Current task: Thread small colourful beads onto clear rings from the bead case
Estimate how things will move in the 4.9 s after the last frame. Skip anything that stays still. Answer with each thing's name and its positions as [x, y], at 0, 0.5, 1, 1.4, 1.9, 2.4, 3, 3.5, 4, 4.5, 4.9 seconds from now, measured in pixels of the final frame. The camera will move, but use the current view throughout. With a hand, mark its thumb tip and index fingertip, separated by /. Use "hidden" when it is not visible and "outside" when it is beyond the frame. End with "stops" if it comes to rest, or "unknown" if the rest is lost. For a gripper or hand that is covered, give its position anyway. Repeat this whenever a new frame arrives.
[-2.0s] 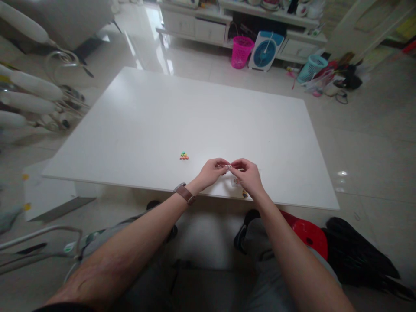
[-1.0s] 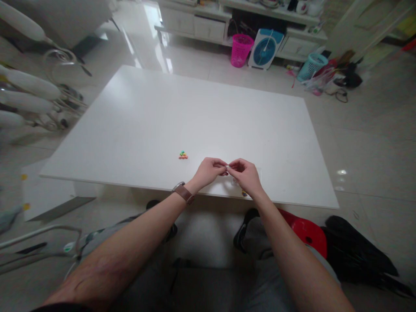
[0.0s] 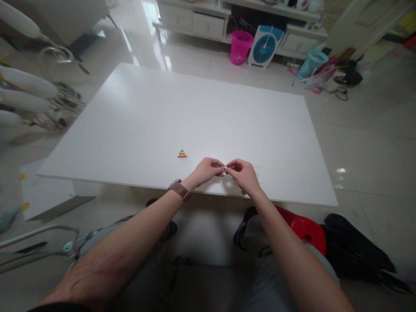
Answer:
clear ring: [224, 170] [214, 178] stops
left hand: [226, 171]/[226, 170] [213, 178]/[214, 179] [211, 178]/[213, 174] [206, 177]/[212, 176] [210, 171]/[212, 170] [210, 172]/[213, 171] [211, 173]/[215, 172] [229, 180]/[230, 170] [227, 172]/[226, 171] [227, 167]/[224, 168] [225, 167]/[225, 168]
right hand: [225, 168]/[226, 169] [226, 171]/[224, 171] [232, 166]/[230, 167] [243, 163]/[240, 163] [239, 180]/[236, 180] [239, 182]/[235, 183] [236, 181]/[236, 182] [228, 174]/[229, 175] [223, 170]/[227, 170] [227, 166]/[227, 168] [226, 166]/[230, 167]

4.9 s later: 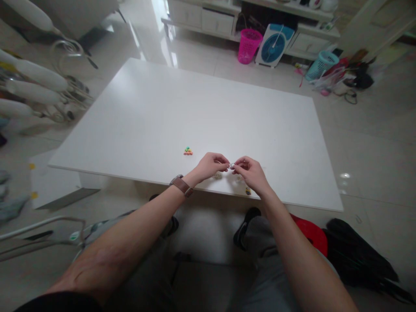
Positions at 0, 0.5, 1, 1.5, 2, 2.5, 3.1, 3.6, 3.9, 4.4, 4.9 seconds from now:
clear ring: [231, 166] [231, 168] [228, 167] [213, 174] stops
left hand: [231, 166]/[230, 167] [231, 167]/[230, 167] [226, 168]/[227, 168] [211, 174]/[212, 174] [210, 173]/[210, 173] [211, 165]/[213, 167] stops
right hand: [232, 165]/[236, 166] [229, 166]/[233, 168] [229, 166]/[230, 168] [233, 166]/[232, 167] [243, 163]/[240, 165] [246, 182]/[241, 178] [245, 180]/[241, 175] [244, 180]/[239, 178] stops

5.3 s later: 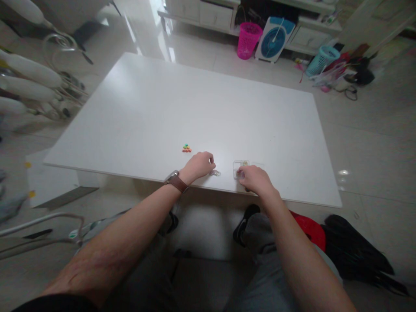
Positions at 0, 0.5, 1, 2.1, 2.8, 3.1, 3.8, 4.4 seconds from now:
clear ring: hidden hidden hidden [230, 167] [228, 166] [222, 164] [208, 171] [207, 172]
left hand: [212, 165]/[212, 167] [212, 165]/[212, 167] [212, 165]/[213, 167] [231, 170]/[232, 167] [230, 166]/[230, 166] [220, 165]/[221, 165] [209, 171]/[208, 170] [205, 157]/[208, 154]
right hand: [245, 178]/[239, 175] [244, 178]/[239, 177] [243, 178]/[240, 177] [227, 171]/[232, 171] [226, 166]/[229, 168] [227, 165]/[230, 164] [230, 164]/[231, 164] [256, 157]/[254, 158]

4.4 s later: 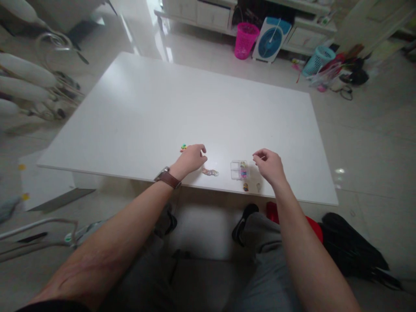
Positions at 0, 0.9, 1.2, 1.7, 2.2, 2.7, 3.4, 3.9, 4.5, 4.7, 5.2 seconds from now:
clear ring: hidden hidden [244, 163] [240, 159] [226, 163] [222, 159] [222, 161] [217, 164] stops
left hand: [202, 157]/[205, 154] [206, 161]/[209, 159] [206, 159]/[209, 158] [210, 158]/[212, 159] [229, 164]/[227, 164] [223, 161]/[225, 159] [219, 162]/[223, 159] [214, 163]/[217, 162] [213, 163]/[216, 161] [214, 165]/[218, 164] [214, 165]/[219, 166]
right hand: [253, 157]/[252, 158] [244, 165]/[243, 165] [245, 163]/[244, 164] [239, 156]/[241, 159] [224, 160]/[227, 163] [222, 159]/[223, 160] [222, 161]/[224, 161] [228, 160]/[229, 159] [233, 160]/[231, 160] stops

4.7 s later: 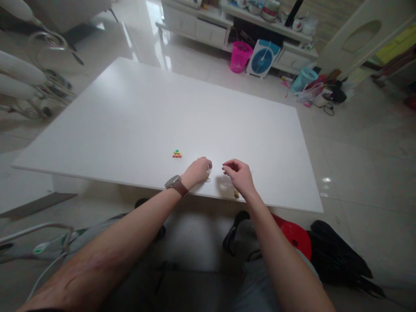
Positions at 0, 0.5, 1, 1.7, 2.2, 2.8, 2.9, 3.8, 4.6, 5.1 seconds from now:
clear ring: hidden hidden hidden hidden hidden hidden [235, 170] [224, 163] [206, 168] [207, 170]
left hand: [207, 171]/[211, 170] [207, 172]/[212, 173] [210, 173]/[214, 173] [209, 164]/[211, 164] [209, 166]/[212, 165] [209, 166]/[212, 165] [211, 166]/[214, 165] [228, 165]/[225, 165] [205, 168]/[208, 169] [205, 169]/[208, 172]
right hand: [224, 167]/[223, 167] [226, 166]/[225, 166] [226, 166]/[226, 166] [239, 175]/[236, 174] [237, 173]/[235, 172] [237, 171]/[236, 173] [237, 169]/[236, 171] [223, 161]/[225, 166] [226, 165]/[226, 167] [226, 165]/[226, 168]

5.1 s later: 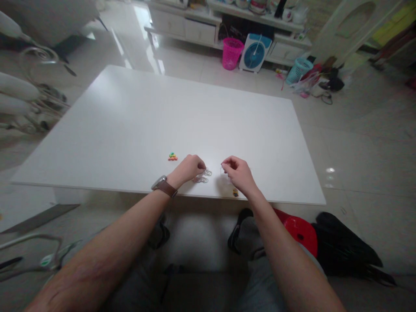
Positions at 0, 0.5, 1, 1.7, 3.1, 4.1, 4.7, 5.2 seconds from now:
left hand: [202, 170]/[206, 173] [198, 173]/[202, 176] [201, 171]/[205, 171] [201, 167]/[207, 168] [218, 174]/[221, 166] [219, 165]/[219, 165] [222, 168]/[221, 168] [222, 167]/[220, 165]
right hand: [222, 165]/[222, 167] [222, 165]/[222, 168] [242, 166]/[239, 166] [232, 173]/[231, 172] [223, 167]/[223, 168] [218, 164]/[224, 161] [220, 164]/[224, 165] [217, 165]/[222, 167]

